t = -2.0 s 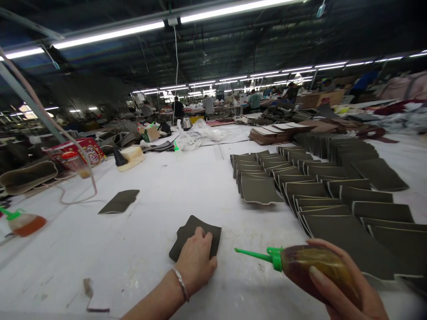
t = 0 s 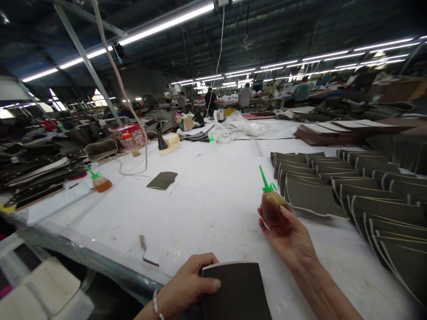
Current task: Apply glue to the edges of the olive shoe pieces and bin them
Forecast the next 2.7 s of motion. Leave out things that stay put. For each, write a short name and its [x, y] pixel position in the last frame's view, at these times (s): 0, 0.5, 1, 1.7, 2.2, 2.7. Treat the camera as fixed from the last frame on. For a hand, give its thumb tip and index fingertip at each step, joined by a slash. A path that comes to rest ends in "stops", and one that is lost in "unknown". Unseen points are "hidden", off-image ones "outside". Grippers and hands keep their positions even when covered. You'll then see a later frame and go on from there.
round glue bottle with green nozzle: [274, 210] [266, 206] [257, 223] [256, 227] stops
olive shoe piece: [235, 293] [214, 269] [236, 281] outside outside outside
left hand: [219, 287]/[216, 277] [219, 287]/[215, 279] [222, 298]/[218, 289] outside outside outside
right hand: [278, 206]/[276, 200] [275, 205]/[268, 198] [251, 231]/[256, 211] outside unknown

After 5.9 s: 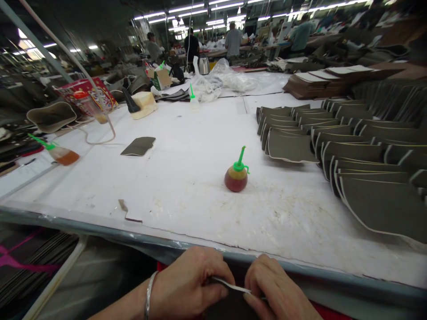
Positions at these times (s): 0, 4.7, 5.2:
olive shoe piece: [139, 146] [128, 126] [167, 174]
left hand: [225, 298]/[240, 305] [121, 141]/[126, 139] unknown

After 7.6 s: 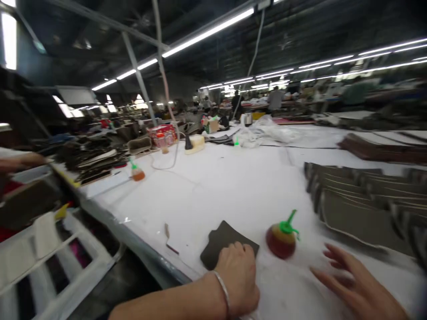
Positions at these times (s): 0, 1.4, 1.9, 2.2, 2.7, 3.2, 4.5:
round glue bottle with green nozzle: [281, 240] [331, 260] [309, 255] [309, 257] [310, 253] [311, 262] [308, 270]
olive shoe piece: [227, 247] [232, 236] stops
left hand: [253, 289]/[251, 262] [249, 243]/[260, 240] [247, 242]/[260, 240] [248, 245]/[260, 242] [247, 246]/[259, 242] [248, 246]/[258, 240] [248, 247]/[257, 239]
right hand: [311, 259]/[317, 242] [328, 256]/[336, 240] [295, 253]/[309, 233] [294, 254]/[308, 236] [299, 249]/[314, 238] [300, 256]/[314, 245] [299, 261]/[309, 248]

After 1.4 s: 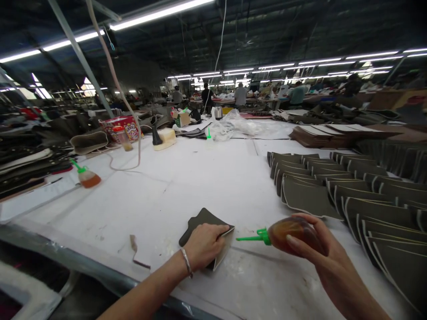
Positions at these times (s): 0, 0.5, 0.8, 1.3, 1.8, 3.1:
round glue bottle with green nozzle: [291, 236] [275, 236] [275, 237] [276, 233] [276, 241] [275, 249]
right hand: [291, 235]/[293, 217] [265, 238]/[275, 216] [264, 239]/[273, 219] [268, 234]/[278, 219] [269, 240]/[278, 225] [268, 244]/[274, 229]

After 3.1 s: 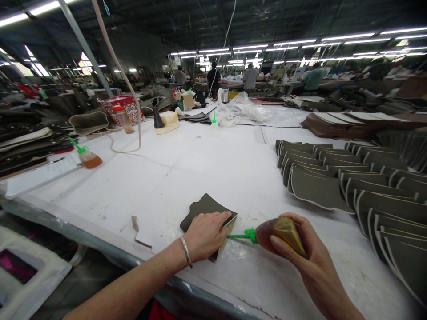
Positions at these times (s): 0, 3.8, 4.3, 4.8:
round glue bottle with green nozzle: [279, 237] outside [286, 217] [205, 182]
olive shoe piece: [208, 221] [375, 233] stops
left hand: [225, 226]/[233, 216] outside [312, 233]/[279, 196] [213, 187]/[206, 173]

